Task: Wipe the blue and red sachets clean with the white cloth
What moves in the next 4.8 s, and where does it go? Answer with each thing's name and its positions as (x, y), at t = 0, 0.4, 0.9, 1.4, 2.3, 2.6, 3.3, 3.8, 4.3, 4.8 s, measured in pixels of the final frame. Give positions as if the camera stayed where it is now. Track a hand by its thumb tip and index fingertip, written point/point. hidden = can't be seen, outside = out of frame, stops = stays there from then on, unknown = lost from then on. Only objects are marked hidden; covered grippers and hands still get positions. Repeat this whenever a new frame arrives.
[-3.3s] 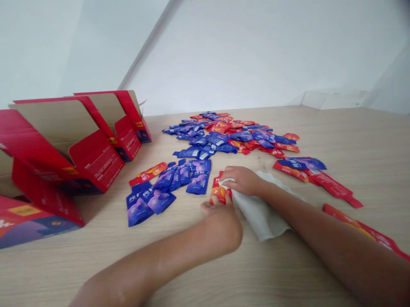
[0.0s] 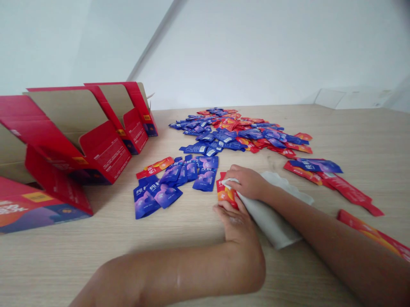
white cloth: (273, 220) (275, 224) (273, 226) (272, 222) (275, 222) (276, 221) (277, 228) (276, 225) (274, 219) (266, 202)
red and orange sachet: (227, 191) (226, 193) (226, 193) (227, 192) (226, 192) (226, 192) (225, 191) (224, 191) (224, 191) (218, 184)
left hand: (236, 217)/(234, 197) (236, 217)/(234, 198) (236, 217)/(232, 201) (236, 216)/(234, 198) (237, 217)/(235, 197) (236, 217)/(235, 196) (236, 215)/(231, 201) (234, 216)/(230, 200) (234, 214)/(233, 196) (226, 206)/(223, 189)
right hand: (228, 183)/(225, 183) (226, 189)/(222, 189) (225, 187)/(221, 186) (228, 183)/(223, 180) (226, 186)/(226, 186) (228, 187)/(228, 187) (224, 195)/(225, 195) (225, 194)/(224, 193) (228, 183)/(226, 181) (249, 149)/(245, 149)

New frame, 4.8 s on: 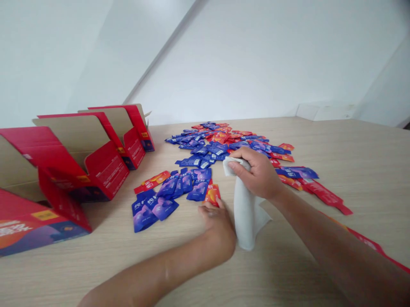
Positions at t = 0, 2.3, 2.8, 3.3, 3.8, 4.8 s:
white cloth: (246, 207) (272, 222) (271, 229) (272, 228) (270, 228) (273, 242)
right hand: (231, 164)/(229, 164) (245, 178)/(242, 173) (232, 193)/(231, 196) (233, 189)/(231, 192) (229, 191)/(227, 194) (227, 202)/(222, 206)

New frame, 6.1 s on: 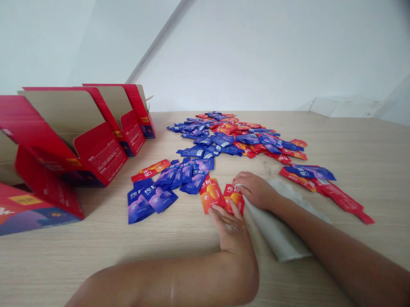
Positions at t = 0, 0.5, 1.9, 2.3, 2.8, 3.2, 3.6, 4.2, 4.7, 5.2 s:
white cloth: (279, 232) (279, 232) (280, 232) (280, 240) (280, 233) (280, 241) (280, 247) (279, 242) (279, 243) (280, 247)
right hand: (238, 186)/(232, 188) (238, 187)/(232, 188) (239, 187)/(233, 189) (237, 192)/(230, 193) (239, 187)/(231, 188) (238, 193)/(229, 193) (235, 200)/(225, 200) (235, 197)/(226, 194) (235, 200)/(226, 197) (234, 201)/(226, 194)

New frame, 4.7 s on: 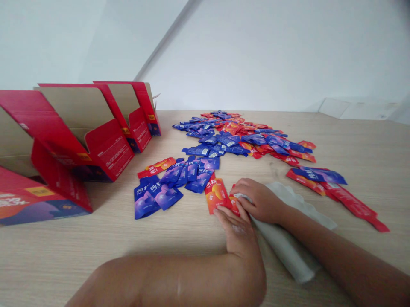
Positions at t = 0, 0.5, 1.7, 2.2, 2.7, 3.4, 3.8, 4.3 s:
white cloth: (287, 246) (288, 250) (291, 256) (289, 253) (289, 252) (284, 243) (289, 250) (287, 249)
right hand: (241, 199)/(231, 196) (240, 201)/(232, 193) (238, 198)/(232, 193) (239, 196)/(233, 193) (240, 194)/(231, 192) (241, 193)/(231, 182) (238, 205)/(227, 186) (238, 202)/(229, 185)

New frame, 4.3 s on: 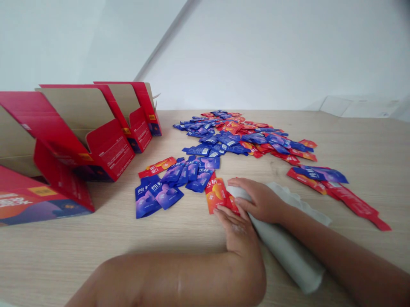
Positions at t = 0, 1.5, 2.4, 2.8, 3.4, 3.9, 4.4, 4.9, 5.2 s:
white cloth: (287, 247) (286, 246) (288, 253) (289, 256) (287, 244) (288, 248) stops
right hand: (238, 201)/(229, 184) (242, 193)/(233, 184) (241, 196)/(230, 192) (241, 198)/(229, 193) (249, 186)/(237, 181) (242, 191)/(237, 181) (241, 197)/(235, 185) (242, 194)/(235, 183) (241, 199)/(234, 186)

